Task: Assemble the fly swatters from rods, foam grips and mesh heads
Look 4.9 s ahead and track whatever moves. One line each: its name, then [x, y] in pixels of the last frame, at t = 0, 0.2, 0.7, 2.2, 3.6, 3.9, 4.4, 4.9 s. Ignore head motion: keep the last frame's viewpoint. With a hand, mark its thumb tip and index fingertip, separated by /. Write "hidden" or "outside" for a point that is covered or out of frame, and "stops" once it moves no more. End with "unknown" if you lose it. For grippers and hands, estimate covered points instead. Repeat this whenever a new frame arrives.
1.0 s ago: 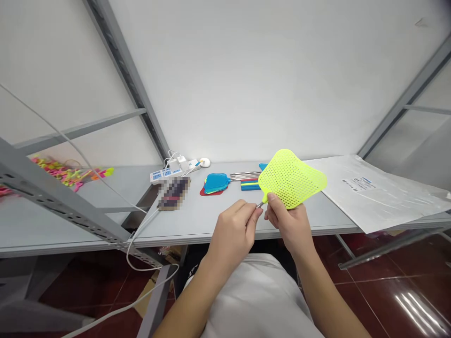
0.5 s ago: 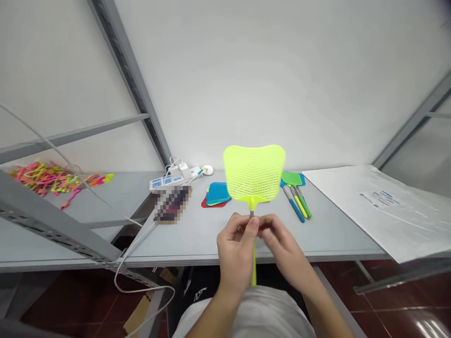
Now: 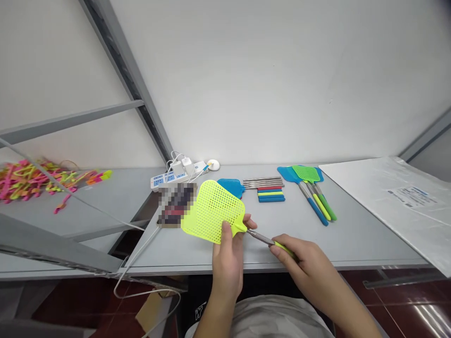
yellow fly swatter: [236, 225] [234, 220] [216, 224] [280, 232] [270, 233] [279, 229] [269, 229] [255, 250]
left hand: [225, 221]/[242, 215] [231, 222]/[246, 217] [188, 224]/[198, 219] [235, 229]/[244, 231] [163, 208]/[175, 208] [217, 211]/[230, 217] [189, 219]/[204, 203] [267, 248]/[273, 227]
right hand: [271, 246]/[275, 259] [266, 241]/[267, 245] [265, 229]/[269, 233] [353, 223]/[340, 230] outside [414, 246]/[398, 251] [395, 234]/[381, 236] [310, 235]/[285, 230]

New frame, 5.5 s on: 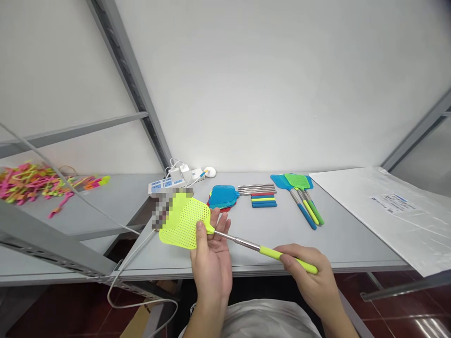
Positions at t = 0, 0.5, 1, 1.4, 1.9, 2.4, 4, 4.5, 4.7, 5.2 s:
yellow fly swatter: [222, 235] [218, 230] [299, 192] [291, 189] [284, 177] stops
telescopic metal rod: hidden hidden hidden hidden hidden [256, 187] [278, 173] [270, 175] [261, 182] [249, 195]
blue foam grip: [264, 206] [264, 206] [264, 206] [264, 206] [264, 206] [272, 205] [245, 204] [243, 202] [244, 200] [228, 198]
left hand: [203, 223]/[210, 212] [206, 218]/[213, 210] [235, 222]/[237, 213] [233, 222]/[236, 214] [238, 221]/[241, 214] [258, 208]/[258, 210] [247, 199]/[251, 196] [248, 198]/[252, 192] [248, 198]/[251, 192] [215, 170]/[225, 177]
right hand: [279, 254]/[271, 259] [260, 253]/[251, 246] [314, 203]/[313, 206] [307, 203]/[307, 207] [298, 190]/[299, 193] [248, 185]/[246, 187] [283, 166]/[287, 162] [278, 164]/[280, 165] [262, 175]/[265, 176] [258, 193]/[253, 195]

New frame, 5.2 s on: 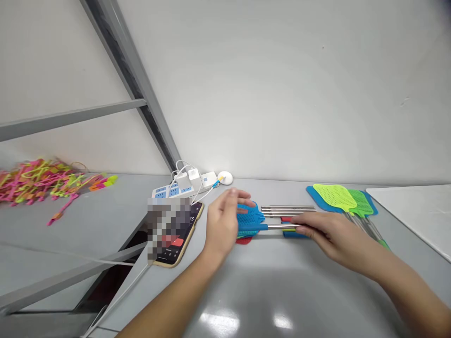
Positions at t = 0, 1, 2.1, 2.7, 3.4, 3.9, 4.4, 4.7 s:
blue mesh swatter head: [249, 216] [249, 216] [257, 224] [352, 190] [353, 192] [357, 191] [343, 187] [340, 188]
telescopic metal rod: [285, 226] [276, 204] [250, 185] [283, 214] [286, 223] [286, 218] [286, 221] [292, 228]
blue foam grip: [252, 227] [256, 216] [239, 199] [268, 231] [270, 234] [267, 230] [272, 238] [275, 243]
left hand: [235, 189]/[250, 198] [260, 216]/[254, 220] [246, 197]/[240, 206] [275, 226]/[270, 237] [279, 233]/[273, 242] [275, 230]/[271, 238] [278, 231]/[273, 241] [290, 239]/[283, 254]
right hand: [301, 228]/[290, 227] [292, 215]/[291, 195] [281, 227]/[264, 220] [325, 196]/[324, 196] [325, 202]/[326, 213] [328, 199]/[328, 212] [317, 201]/[329, 228] [311, 205]/[316, 229]

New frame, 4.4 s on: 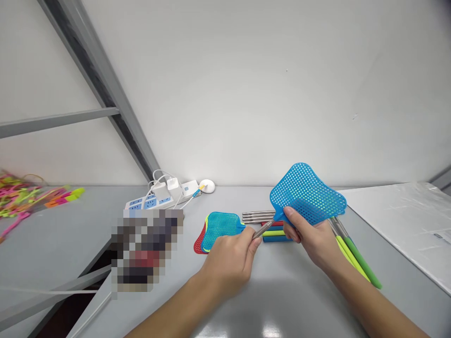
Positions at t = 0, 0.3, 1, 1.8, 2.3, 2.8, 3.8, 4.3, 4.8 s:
blue mesh swatter head: [307, 194] [305, 195] [361, 175] hidden hidden hidden hidden hidden hidden
telescopic metal rod: [262, 229] [267, 236] [289, 218] [287, 249] outside outside hidden hidden hidden
blue foam grip: [249, 248] [251, 253] [218, 248] [147, 239] hidden hidden outside outside outside
left hand: [256, 240]/[251, 251] [266, 248]/[261, 264] [255, 243]/[246, 259] [272, 322]/outside outside outside outside outside outside
right hand: [286, 208]/[299, 234] [282, 213]/[289, 235] [332, 178]/[325, 193] [352, 253]/[334, 251] outside outside outside outside outside

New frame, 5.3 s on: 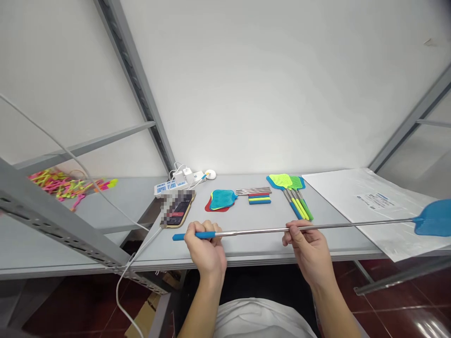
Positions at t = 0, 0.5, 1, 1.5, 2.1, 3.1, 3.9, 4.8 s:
blue mesh swatter head: [435, 218] [437, 241] [441, 268] [395, 217] [353, 245] [316, 218] [317, 217] [291, 175]
telescopic metal rod: [315, 227] [328, 241] [324, 253] [284, 227] [276, 242] [251, 227] [264, 228] [296, 190]
blue foam grip: [194, 236] [225, 240] [222, 243] [192, 234] [220, 240] [201, 234] [236, 232] [300, 199]
left hand: [197, 220]/[201, 240] [225, 225]/[229, 245] [224, 227]/[230, 247] [194, 220]/[198, 238] [226, 227]/[231, 246] [189, 220]/[194, 240] [223, 220]/[226, 240] [243, 206]/[244, 210]
right hand: [293, 226]/[289, 225] [267, 244]/[267, 238] [262, 252]/[268, 249] [303, 226]/[298, 225] [258, 247]/[259, 241] [296, 227]/[300, 235] [291, 228]/[291, 241] [297, 195]/[297, 191]

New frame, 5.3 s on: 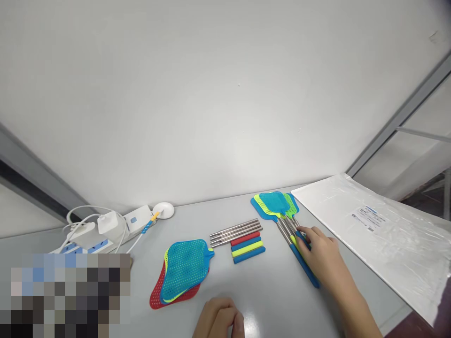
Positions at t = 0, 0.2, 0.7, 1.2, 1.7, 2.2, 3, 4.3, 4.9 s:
telescopic metal rod: [235, 226] [235, 226] [235, 226] [232, 231] [245, 212] hidden outside outside outside
blue foam grip: [249, 254] [249, 254] [249, 254] [249, 254] [263, 294] outside outside outside outside
right hand: [298, 235]/[296, 231] [299, 236]/[297, 233] [251, 235]/[248, 238] [230, 228]/[231, 232] [245, 217]/[242, 216] unknown

